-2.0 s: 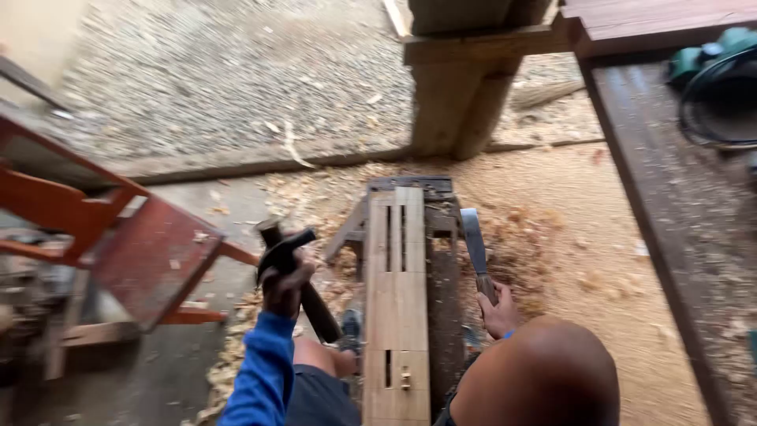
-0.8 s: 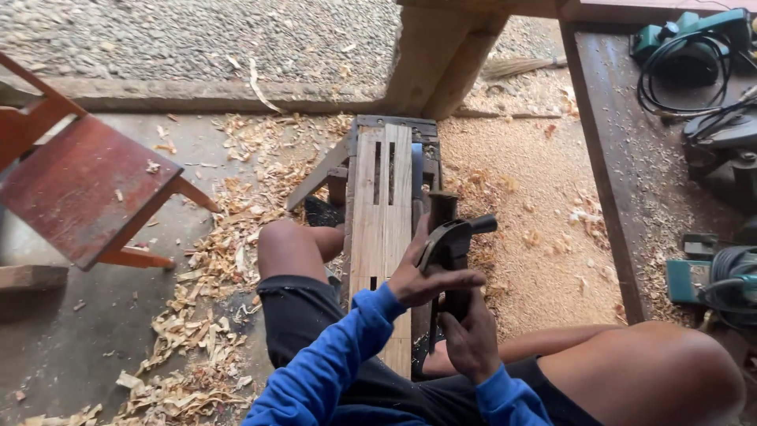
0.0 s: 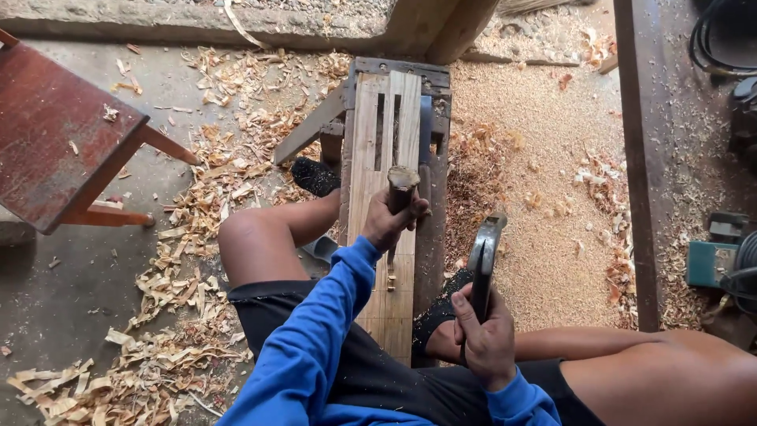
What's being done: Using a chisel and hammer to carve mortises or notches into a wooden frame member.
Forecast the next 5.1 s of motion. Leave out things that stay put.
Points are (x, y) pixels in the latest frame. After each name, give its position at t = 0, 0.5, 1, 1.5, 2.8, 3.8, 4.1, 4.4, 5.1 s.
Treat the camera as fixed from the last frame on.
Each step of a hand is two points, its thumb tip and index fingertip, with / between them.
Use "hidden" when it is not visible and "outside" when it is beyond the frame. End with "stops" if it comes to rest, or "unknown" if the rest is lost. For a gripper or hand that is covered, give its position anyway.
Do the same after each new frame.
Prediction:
claw hammer with dark handle: (481, 275) (479, 274) (488, 254) (495, 246) (457, 209) (491, 243) (486, 235) (572, 161) (673, 87)
narrow chisel with wooden handle: (399, 211) (404, 216) (405, 219) (412, 221) (415, 215) (409, 208) (409, 212) (409, 212) (410, 196)
left hand: (422, 202)/(414, 207) (432, 214)/(422, 215) (431, 217)/(424, 220) (438, 221)/(427, 225) (435, 215)/(429, 214) (427, 206)/(425, 194) (428, 209)/(425, 199) (429, 208)/(426, 197) (427, 197)/(425, 178)
right hand: (455, 299)/(458, 298) (456, 296)/(457, 291) (483, 275)/(466, 261) (489, 274)/(474, 261) (457, 234)/(476, 234) (480, 261)/(470, 258) (478, 257)/(471, 263) (557, 211)/(542, 202) (493, 176)/(490, 170)

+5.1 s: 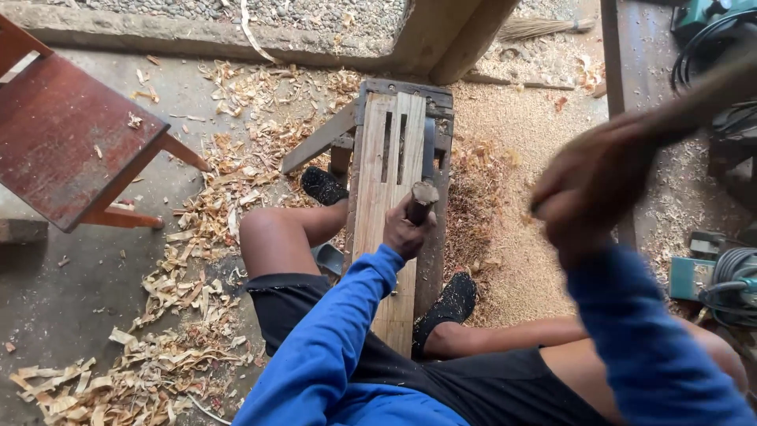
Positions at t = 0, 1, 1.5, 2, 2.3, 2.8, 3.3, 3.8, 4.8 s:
claw hammer with dark handle: (674, 118) (507, 72) (439, 166) (429, 181) (466, 112) (548, 195) (625, 294) (599, 375) (501, 351)
narrow chisel with wooden handle: (416, 213) (403, 200) (399, 199) (400, 202) (406, 204) (445, 272) (400, 240) (388, 235) (399, 256)
left hand: (433, 214)/(431, 196) (417, 200)/(409, 190) (413, 204)/(406, 196) (413, 206)/(405, 201) (417, 208)/(407, 198) (453, 299)/(462, 271) (409, 270)/(425, 255) (394, 262)/(400, 254) (438, 255)/(418, 263)
right hand: (500, 196)/(497, 191) (485, 115)/(482, 125) (446, 147)/(453, 164) (432, 168)/(449, 187) (458, 131)/(460, 149) (542, 212)/(540, 232) (617, 323)/(594, 336) (664, 381)/(641, 394) (499, 361)/(480, 375)

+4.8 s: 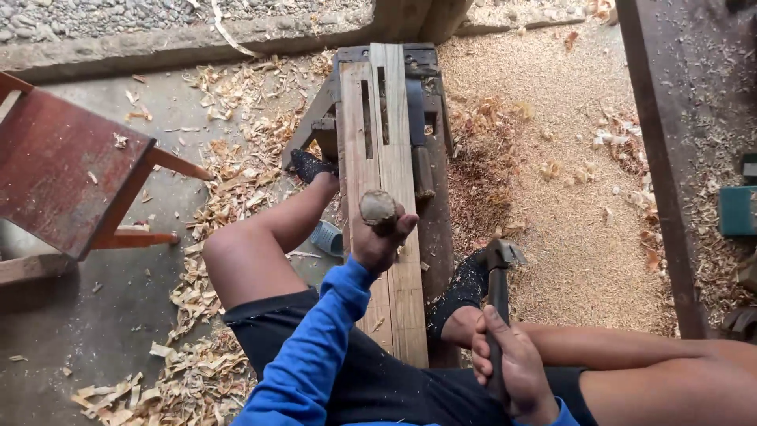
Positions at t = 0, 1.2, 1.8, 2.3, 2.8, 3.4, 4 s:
claw hammer with dark handle: (498, 302) (448, 281) (504, 305) (516, 302) (517, 301) (498, 308) (433, 362)
narrow chisel with wooden handle: (380, 225) (394, 256) (400, 218) (425, 292) (413, 309) (402, 308) (400, 299)
left hand: (415, 217)/(400, 229) (428, 257)/(422, 248) (432, 224)/(424, 209) (433, 322)/(455, 313) (420, 339)/(436, 334) (422, 342)/(417, 327) (417, 321)/(419, 311)
right hand: (496, 311)/(481, 328) (451, 317)/(457, 292) (487, 319)/(483, 329) (500, 313)/(495, 326) (506, 313)/(498, 329) (490, 327)/(480, 323) (452, 399)/(464, 381)

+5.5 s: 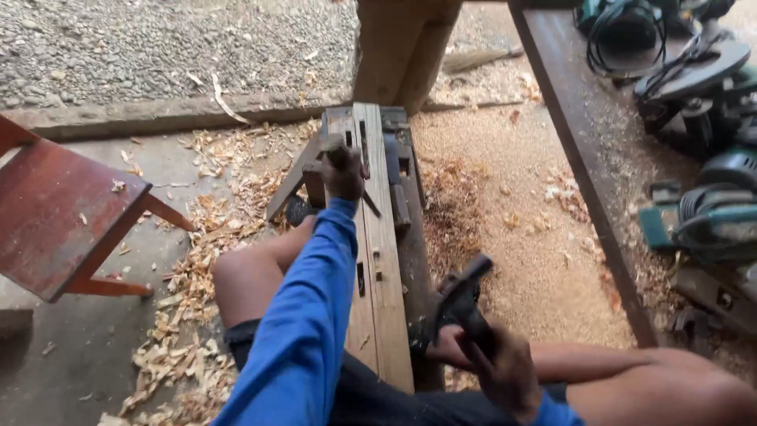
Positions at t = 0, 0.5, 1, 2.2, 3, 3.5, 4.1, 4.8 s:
claw hammer with dark handle: (471, 322) (489, 306) (502, 309) (488, 300) (674, 323) (656, 358) (513, 321) (514, 322)
narrow chisel with wooden handle: (348, 175) (361, 242) (349, 129) (384, 235) (407, 276) (414, 277) (421, 218) (421, 283)
left hand: (364, 156)/(365, 164) (382, 268)/(381, 251) (367, 142)/(361, 124) (404, 239)/(398, 225) (430, 285)/(426, 267) (433, 289)/(427, 271) (450, 236)/(433, 209) (446, 293)/(455, 283)
right hand: (459, 344)/(463, 336) (480, 320)/(475, 329) (489, 313)/(484, 335) (482, 308)/(476, 329) (459, 310)/(463, 301) (468, 317)/(476, 308) (509, 336)/(497, 353) (512, 329)/(499, 346)

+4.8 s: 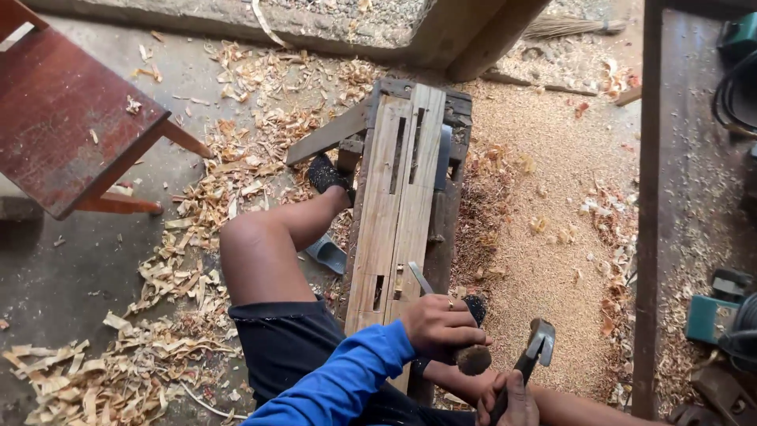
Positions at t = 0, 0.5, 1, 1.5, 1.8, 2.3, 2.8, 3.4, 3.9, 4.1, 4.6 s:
claw hammer with dark handle: (524, 367) (522, 363) (517, 366) (595, 314) (588, 318) outside outside (553, 354) outside outside (729, 397)
narrow chisel with wooden handle: (447, 322) (434, 311) (426, 319) (438, 263) (439, 261) (438, 258) (437, 261) (392, 263) (440, 312) (419, 312) (428, 329)
left hand: (472, 343)/(486, 337) (453, 343)/(466, 329) (446, 349)/(461, 341) (457, 279)/(457, 257) (457, 269)/(456, 252) (456, 264)/(455, 242) (453, 269)/(455, 249) (436, 222)/(428, 217) (447, 328)/(462, 338) (426, 330)/(434, 337) (439, 260)/(451, 246)
right hand: (520, 374)/(500, 384) (518, 369)/(498, 382) (516, 371)/(496, 384) (567, 355)/(551, 345) (472, 317)/(484, 306) (522, 313)/(528, 308) outside (545, 412)/(544, 392) outside outside outside/(663, 411)

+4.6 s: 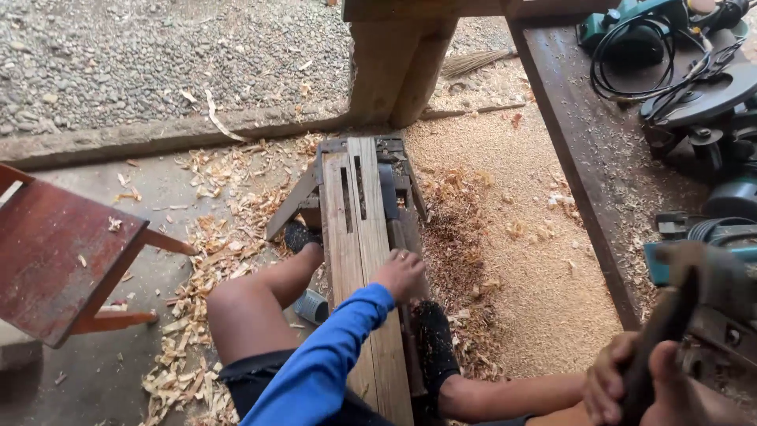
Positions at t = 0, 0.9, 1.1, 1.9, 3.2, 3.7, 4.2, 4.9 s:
claw hammer with dark handle: (665, 325) (631, 321) (620, 324) (596, 328) (591, 322) (587, 322) (515, 337) (518, 331)
wide chisel with wooden handle: (392, 213) (406, 258) (369, 287) (367, 308) (337, 316) (308, 325) (329, 236) (353, 190)
left hand: (413, 285)/(420, 269) (394, 187)/(382, 181) (371, 240)/(354, 227) (389, 294)/(386, 271) (330, 325)/(342, 300) (311, 340)/(319, 296) (339, 186)/(310, 174) (386, 218)/(373, 192)
right hand: (679, 356)/(622, 358) (650, 325)/(605, 343) (636, 318)/(596, 337) (611, 315)/(574, 337) (602, 312)/(573, 336) (595, 311)/(568, 334) (517, 335)/(504, 357) (520, 339)/(506, 361)

